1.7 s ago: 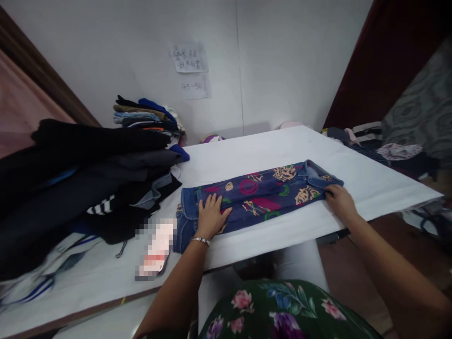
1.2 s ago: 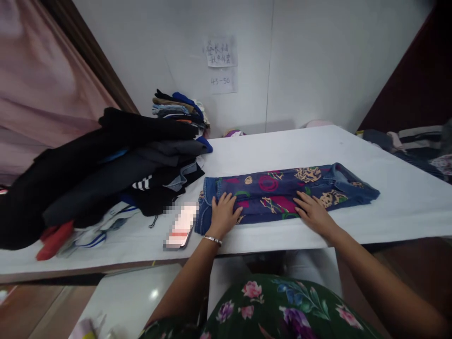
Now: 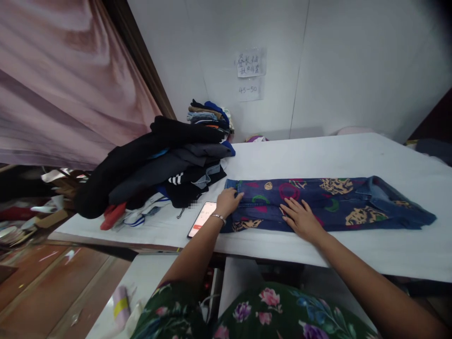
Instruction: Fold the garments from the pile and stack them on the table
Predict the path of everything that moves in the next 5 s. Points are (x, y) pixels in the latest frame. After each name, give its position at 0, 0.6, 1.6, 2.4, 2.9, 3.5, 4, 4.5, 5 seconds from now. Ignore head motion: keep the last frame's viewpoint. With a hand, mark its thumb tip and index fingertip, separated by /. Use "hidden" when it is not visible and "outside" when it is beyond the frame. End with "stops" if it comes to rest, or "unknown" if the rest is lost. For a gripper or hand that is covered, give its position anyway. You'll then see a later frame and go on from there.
blue patterned denim shirt: (314, 202) (312, 202) (288, 200) (283, 202) (285, 203) stops
left hand: (242, 193)/(238, 193) (245, 188)/(230, 178) (257, 193)/(252, 183) stops
right hand: (284, 217)/(280, 206) (283, 216)/(279, 206) (309, 197)/(304, 187) (369, 183)/(369, 179) (351, 178)/(347, 173) (334, 182)/(327, 178) (326, 195)/(321, 194) (321, 205)/(320, 202) (322, 205)/(318, 204)

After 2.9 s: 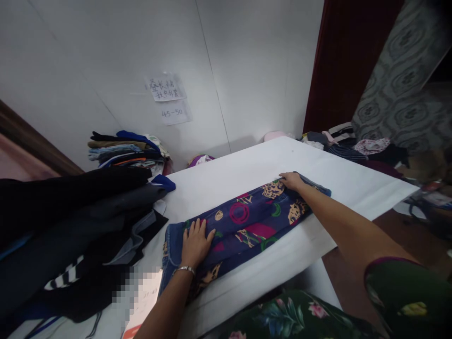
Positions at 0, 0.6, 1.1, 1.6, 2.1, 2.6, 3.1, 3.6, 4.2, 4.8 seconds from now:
right hand: (283, 180)/(279, 176) (273, 188)/(268, 186) (272, 203)/(268, 202) (270, 215)/(269, 212) (271, 214)/(268, 214) (272, 216)/(270, 214) (277, 204)/(275, 204) (277, 194)/(275, 186) (283, 205)/(283, 206) (311, 189)/(309, 189)

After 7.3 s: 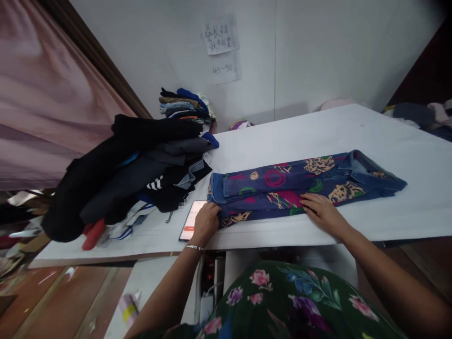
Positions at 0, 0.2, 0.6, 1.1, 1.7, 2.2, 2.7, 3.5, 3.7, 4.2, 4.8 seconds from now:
blue patterned denim shirt: (286, 188) (287, 188) (295, 185) (298, 184) (297, 186) (295, 187) (276, 188) stops
left hand: (213, 213)/(222, 211) (216, 207)/(223, 204) (230, 196)/(233, 193) (215, 178)/(211, 182) (215, 174)/(210, 173) (214, 176)/(212, 173) (238, 174)/(233, 166) (246, 181)/(242, 172) (242, 178)/(238, 170) (225, 178)/(212, 174) (228, 182)/(218, 171)
right hand: (305, 207)/(298, 203) (302, 207)/(294, 202) (281, 196)/(274, 189) (279, 198)/(273, 190) (278, 198)/(272, 190) (279, 197)/(272, 190) (277, 197)/(271, 188) (323, 175)/(320, 167) (317, 173)/(314, 166) (274, 195)/(272, 184) (262, 193)/(263, 179)

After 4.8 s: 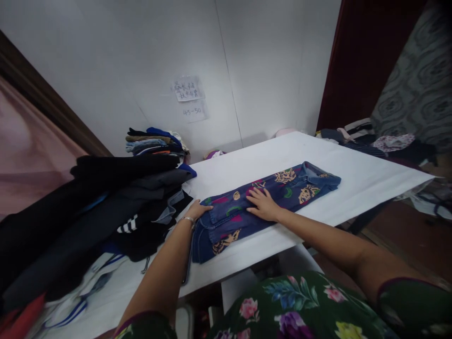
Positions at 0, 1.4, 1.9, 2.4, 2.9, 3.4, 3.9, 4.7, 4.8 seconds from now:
blue patterned denim shirt: (260, 204) (300, 183) (299, 179) (299, 180) (299, 181) (295, 187) stops
left hand: (213, 207)/(200, 199) (279, 162)/(273, 156) (292, 181)/(281, 173) (303, 182)/(287, 176) (302, 185)/(287, 178) (301, 185)/(288, 179) (282, 179)/(269, 179) stops

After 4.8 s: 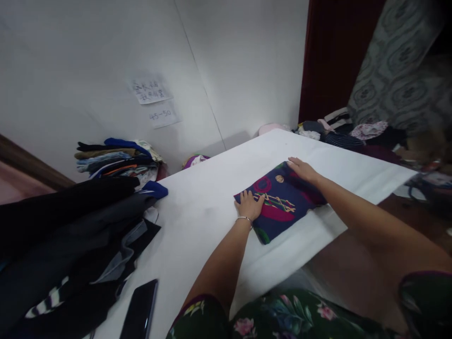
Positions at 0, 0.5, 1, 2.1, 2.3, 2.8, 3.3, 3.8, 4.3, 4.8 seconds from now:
blue patterned denim shirt: (280, 202) (279, 198) (281, 194) (276, 198) (276, 198) (276, 199) (278, 199) (279, 192) (276, 198) (327, 152)
left hand: (264, 194)/(251, 192) (263, 193)/(252, 189) (276, 207)/(266, 195) (275, 208)/(267, 195) (255, 205)/(247, 198) (250, 210)/(244, 204) (254, 203)/(254, 204) (254, 191)/(254, 188) (251, 205)/(253, 200) (283, 207)/(282, 206)
right hand: (288, 165)/(287, 162) (324, 189)/(327, 189) (317, 180)/(318, 177) (290, 194)/(288, 183) (306, 195)/(304, 185) (333, 204)/(338, 195) (315, 214)/(314, 209) (316, 195)/(300, 198) (299, 189)/(296, 186) (357, 146)/(348, 143)

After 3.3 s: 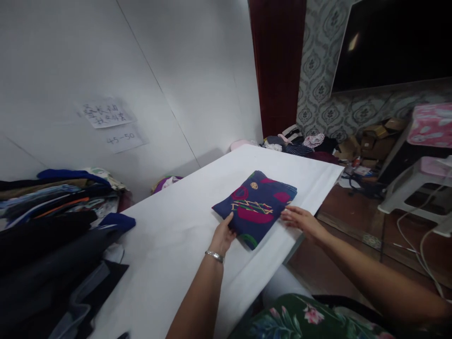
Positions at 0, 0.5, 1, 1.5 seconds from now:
blue patterned denim shirt: (254, 205) (254, 198) (252, 204) (286, 159)
left hand: (234, 213)/(234, 214) (232, 201)/(231, 198) (231, 215)/(232, 211) (259, 211)/(259, 211)
right hand: (285, 211)/(284, 208) (283, 195)/(271, 200) (270, 193)/(267, 190) (303, 153)/(297, 152)

